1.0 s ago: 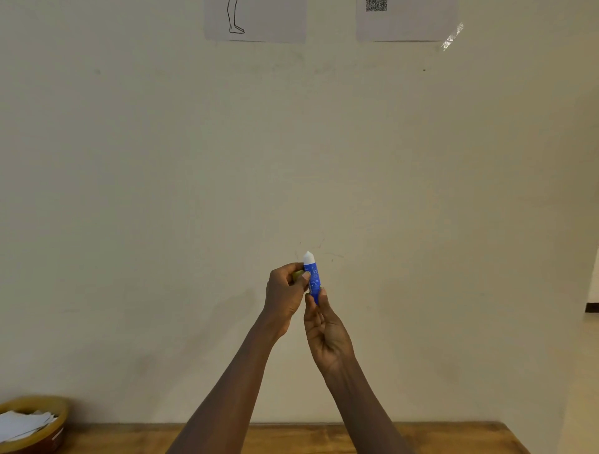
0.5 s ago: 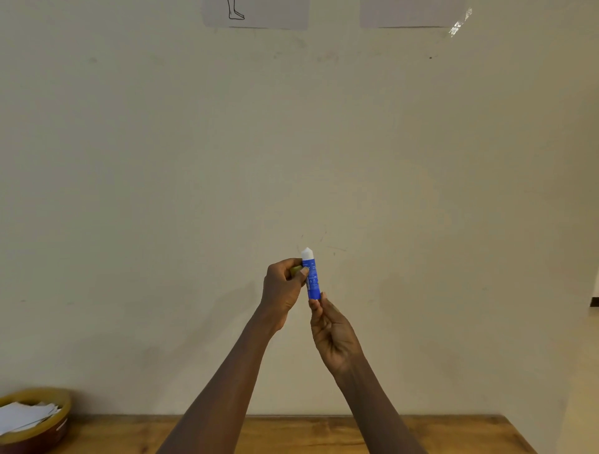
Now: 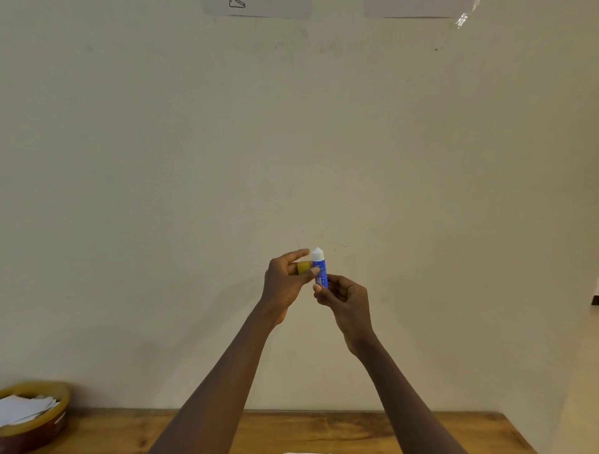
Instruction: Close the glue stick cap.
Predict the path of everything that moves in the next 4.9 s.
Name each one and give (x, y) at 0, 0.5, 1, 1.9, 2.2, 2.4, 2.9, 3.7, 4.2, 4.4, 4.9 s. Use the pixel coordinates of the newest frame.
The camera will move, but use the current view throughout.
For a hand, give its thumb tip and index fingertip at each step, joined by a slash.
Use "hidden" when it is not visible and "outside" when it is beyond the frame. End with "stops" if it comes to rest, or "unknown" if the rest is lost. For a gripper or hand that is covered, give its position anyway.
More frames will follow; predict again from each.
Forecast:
blue glue stick: (320, 271) (312, 285) (313, 283) (320, 275) (321, 272) (319, 274) (318, 272) (317, 274) (319, 274) (317, 273) (322, 274)
yellow glue stick cap: (304, 268) (301, 253) (302, 256) (306, 268) stops
left hand: (314, 264)/(305, 249) (312, 251)/(308, 243) (300, 246)/(304, 240) (315, 267)/(313, 260) (316, 264)/(313, 257) (314, 265)/(311, 259) (312, 262)/(310, 256) (312, 265)/(309, 258) stops
right hand: (314, 286)/(314, 280) (309, 296)/(307, 289) (312, 293)/(310, 288) (331, 284)/(305, 302) (320, 290)/(316, 286) (319, 288)/(315, 287) (320, 290)/(315, 284) (315, 288)/(314, 285) (314, 291)/(314, 283) (326, 282)/(310, 283) (312, 294)/(319, 287)

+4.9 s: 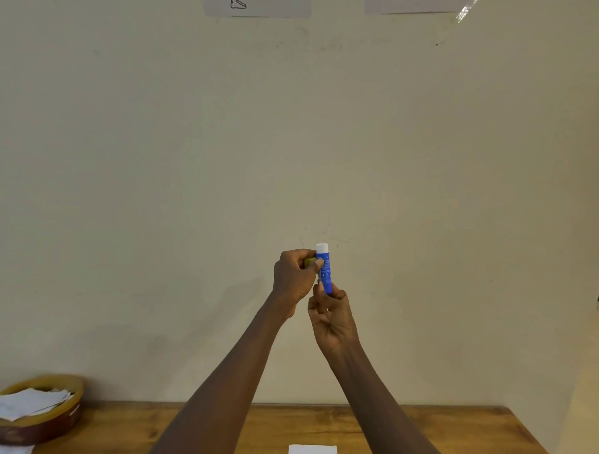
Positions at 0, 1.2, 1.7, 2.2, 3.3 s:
blue glue stick: (325, 269) (326, 267) (321, 268) (316, 274) (338, 335)
yellow glue stick cap: (310, 262) (310, 262) (302, 242) (308, 246) (341, 314)
left hand: (319, 259)/(316, 253) (319, 259)/(315, 251) (310, 239)/(305, 232) (315, 242)/(316, 232) (349, 325)/(334, 290)
right hand: (315, 288)/(321, 282) (326, 282)/(319, 279) (323, 285)/(318, 283) (318, 287)/(314, 286) (333, 336)/(338, 329)

